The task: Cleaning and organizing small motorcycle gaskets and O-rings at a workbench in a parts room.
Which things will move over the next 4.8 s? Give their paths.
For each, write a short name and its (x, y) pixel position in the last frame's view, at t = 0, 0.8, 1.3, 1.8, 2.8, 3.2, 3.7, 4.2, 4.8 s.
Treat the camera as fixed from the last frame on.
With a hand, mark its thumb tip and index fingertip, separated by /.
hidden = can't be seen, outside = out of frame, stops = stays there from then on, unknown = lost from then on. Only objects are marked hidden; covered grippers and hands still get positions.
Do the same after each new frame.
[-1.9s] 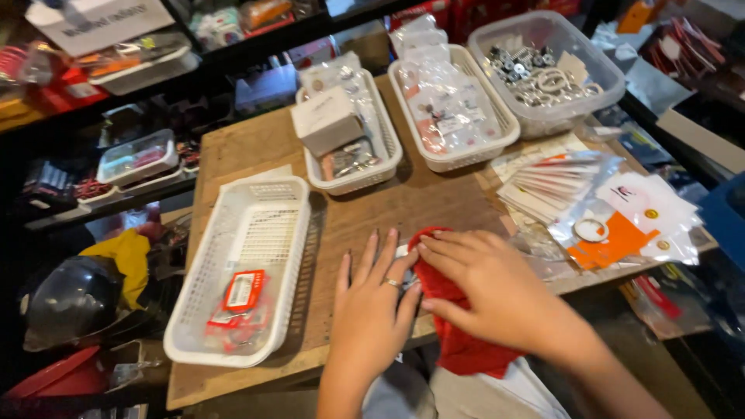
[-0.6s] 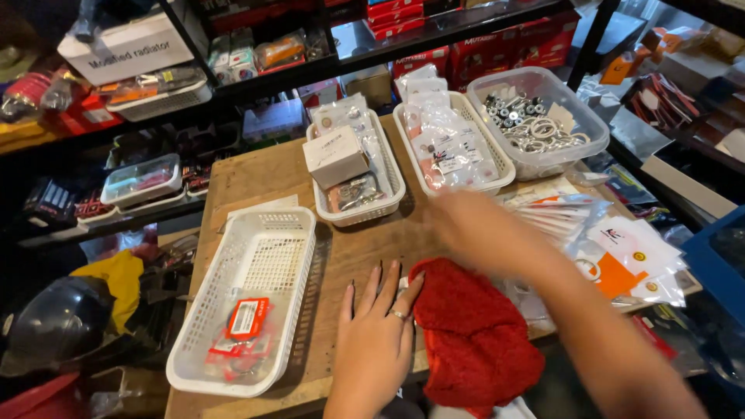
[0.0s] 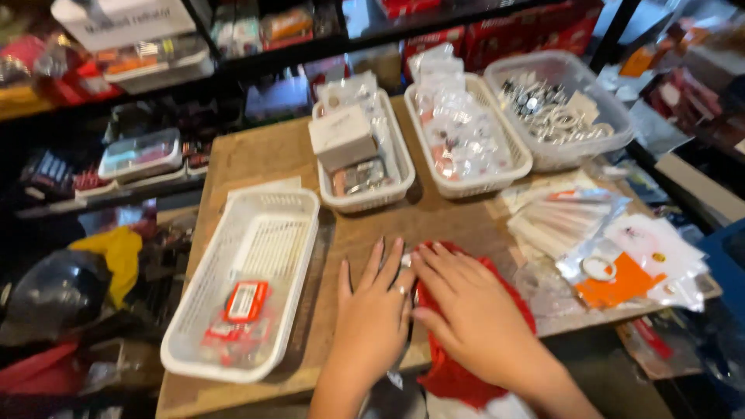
clear packet with dark ring and white label: (409, 270) (415, 277) (431, 273) (414, 284) hidden hidden hidden hidden (416, 267)
left hand: (410, 304)/(415, 257) (414, 297)/(397, 245) (416, 299)/(412, 253) (412, 298)/(407, 253) (415, 303)/(408, 256) (414, 303)/(407, 249) (415, 302)/(404, 247) (416, 300)/(405, 247) (416, 295)/(408, 241)
right hand: (417, 318)/(416, 260) (427, 331)/(429, 268) (423, 354)/(430, 279) (403, 329)/(425, 259) (413, 302)/(421, 243) (413, 304)/(419, 243) (412, 301)/(416, 242) (410, 298)/(419, 238) (414, 294)/(432, 231)

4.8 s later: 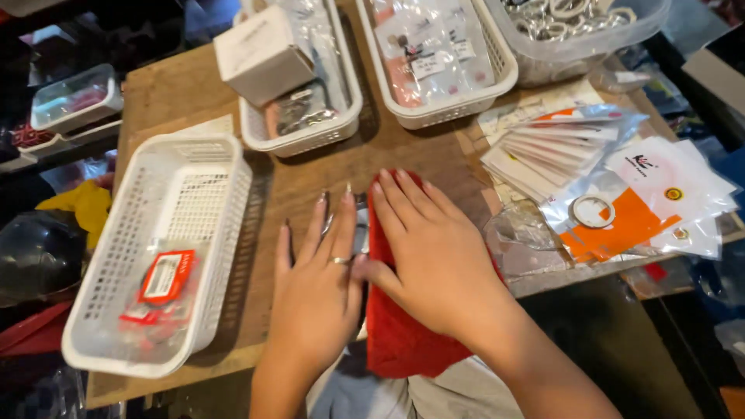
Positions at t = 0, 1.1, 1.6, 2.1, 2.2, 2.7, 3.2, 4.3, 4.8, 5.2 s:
red cloth: (424, 285) (432, 325) (426, 313) (430, 312) (434, 319) (441, 315) (443, 315) (443, 333) (440, 307) (441, 311)
clear packet with dark ring and white label: (362, 230) (360, 239) (358, 240) (363, 248) (364, 249) (370, 256) (373, 259) (355, 277) (341, 262) (341, 262)
left hand: (364, 264)/(349, 199) (369, 274)/(377, 223) (367, 276)/(369, 233) (366, 271)/(348, 214) (365, 273)/(351, 216) (364, 275)/(356, 220) (367, 277)/(359, 221) (364, 325)/(366, 289) (371, 331)/(355, 291) (368, 329)/(357, 288)
right hand: (358, 266)/(380, 184) (362, 298)/(373, 223) (386, 264)/(380, 224) (380, 283)/(372, 233) (385, 296)/(376, 246) (391, 291)/(379, 244) (394, 273)/(381, 231) (432, 273)/(416, 232) (374, 305)/(374, 235) (386, 321)/(370, 256)

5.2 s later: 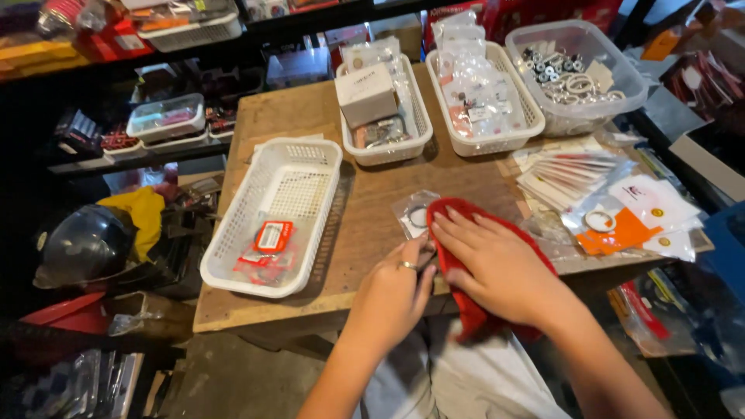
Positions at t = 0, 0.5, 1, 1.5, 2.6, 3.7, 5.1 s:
red cloth: (487, 270) (482, 267) (480, 256) (476, 266) (480, 260) (478, 262) (474, 269)
clear packet with dark ring and white label: (418, 219) (406, 218) (410, 220) (398, 223) (408, 226) (403, 229) (411, 209)
left hand: (432, 272)/(426, 240) (422, 265)/(418, 223) (412, 259)/(410, 225) (424, 270)/(421, 232) (422, 268)/(418, 229) (419, 264)/(405, 218) (402, 263)/(383, 198)
right hand: (443, 272)/(432, 227) (434, 241)/(416, 208) (430, 209)/(433, 177) (416, 213)/(404, 186) (460, 224)/(470, 191) (414, 250)/(419, 199) (412, 280)/(403, 223)

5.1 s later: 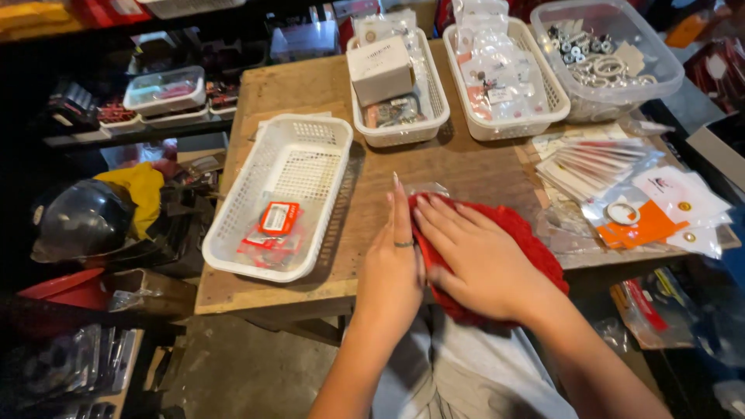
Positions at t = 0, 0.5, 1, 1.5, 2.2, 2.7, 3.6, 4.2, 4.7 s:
red cloth: (489, 262) (487, 267) (483, 264) (484, 254) (500, 260) (504, 254) (501, 260) (483, 259) (488, 248)
clear packet with dark ring and white label: (426, 198) (429, 197) (423, 214) (417, 231) (420, 225) (427, 218) (423, 212) (411, 225) (413, 221)
left hand: (414, 253)/(398, 185) (416, 251)/(394, 183) (415, 249)/(396, 182) (413, 251)/(397, 185) (419, 249)/(392, 188) (421, 248)/(407, 194) (426, 250)/(421, 217) (427, 254)/(416, 232) (413, 249)/(399, 207)
right hand: (424, 271)/(416, 212) (418, 272)/(421, 210) (427, 235)/(417, 204) (419, 230)/(416, 202) (440, 246)/(432, 214) (456, 221)/(445, 195) (456, 225)/(447, 196) (421, 231)/(413, 205) (417, 243)/(426, 196)

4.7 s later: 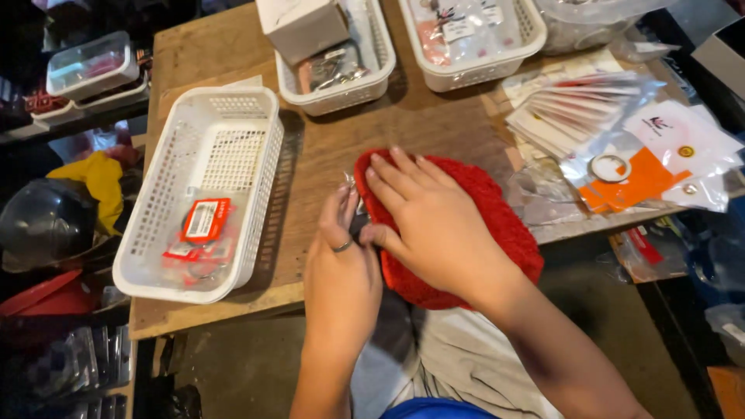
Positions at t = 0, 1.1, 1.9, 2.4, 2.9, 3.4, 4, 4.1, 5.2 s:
red cloth: (452, 228) (454, 247) (460, 233) (475, 246) (466, 243) (466, 245) (467, 250) (468, 250) (453, 243)
clear packet with dark ring and white label: (359, 207) (358, 216) (370, 210) (380, 209) (383, 203) (388, 202) (389, 205) (389, 203) (384, 213)
left hand: (364, 240)/(336, 194) (372, 239)/(340, 198) (384, 244)/(352, 194) (383, 243)/(376, 202) (382, 243)/(365, 198) (386, 243)/(370, 195) (383, 249)/(376, 204) (384, 248)/(384, 207) (381, 258)/(392, 208)
right hand: (366, 233)/(372, 173) (371, 238)/(364, 190) (396, 224)/(386, 188) (447, 185)/(420, 153) (405, 194)/(408, 185) (411, 199)/(409, 164) (416, 179)/(416, 152) (417, 179)/(417, 151) (461, 158)/(457, 114)

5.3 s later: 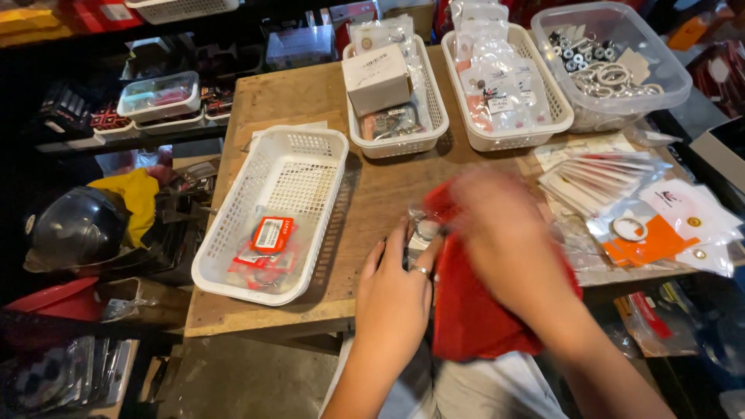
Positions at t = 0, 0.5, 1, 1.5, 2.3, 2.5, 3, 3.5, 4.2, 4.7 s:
red cloth: (496, 275) (492, 268) (494, 271) (496, 271) (503, 272) (503, 266) (504, 267) (503, 265) (496, 281) (518, 258)
clear packet with dark ring and white label: (424, 236) (422, 249) (422, 250) (425, 250) (424, 237) (425, 239) (427, 238) (426, 236) (415, 261) (431, 239)
left hand: (426, 276)/(438, 235) (426, 272)/(412, 220) (426, 270)/(405, 213) (427, 273)/(407, 216) (428, 272)/(407, 217) (428, 271)/(407, 217) (430, 271)/(415, 223) (428, 269)/(421, 238) (424, 270)/(393, 216) (429, 272)/(401, 213)
right hand: (467, 223)/(463, 184) (429, 266)/(439, 203) (429, 272)/(439, 209) (436, 275)/(445, 218) (440, 228)/(431, 191) (443, 227)/(434, 197) (446, 221)/(437, 197) (450, 221)/(441, 200) (429, 266)/(419, 231) (467, 228)/(467, 194)

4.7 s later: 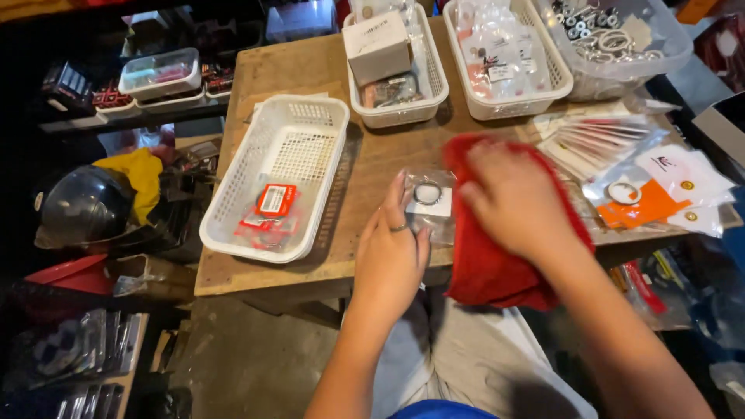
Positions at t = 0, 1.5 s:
left hand: (426, 235)/(399, 177) (417, 224)/(416, 197)
right hand: (464, 195)/(465, 162) (451, 188)/(437, 166)

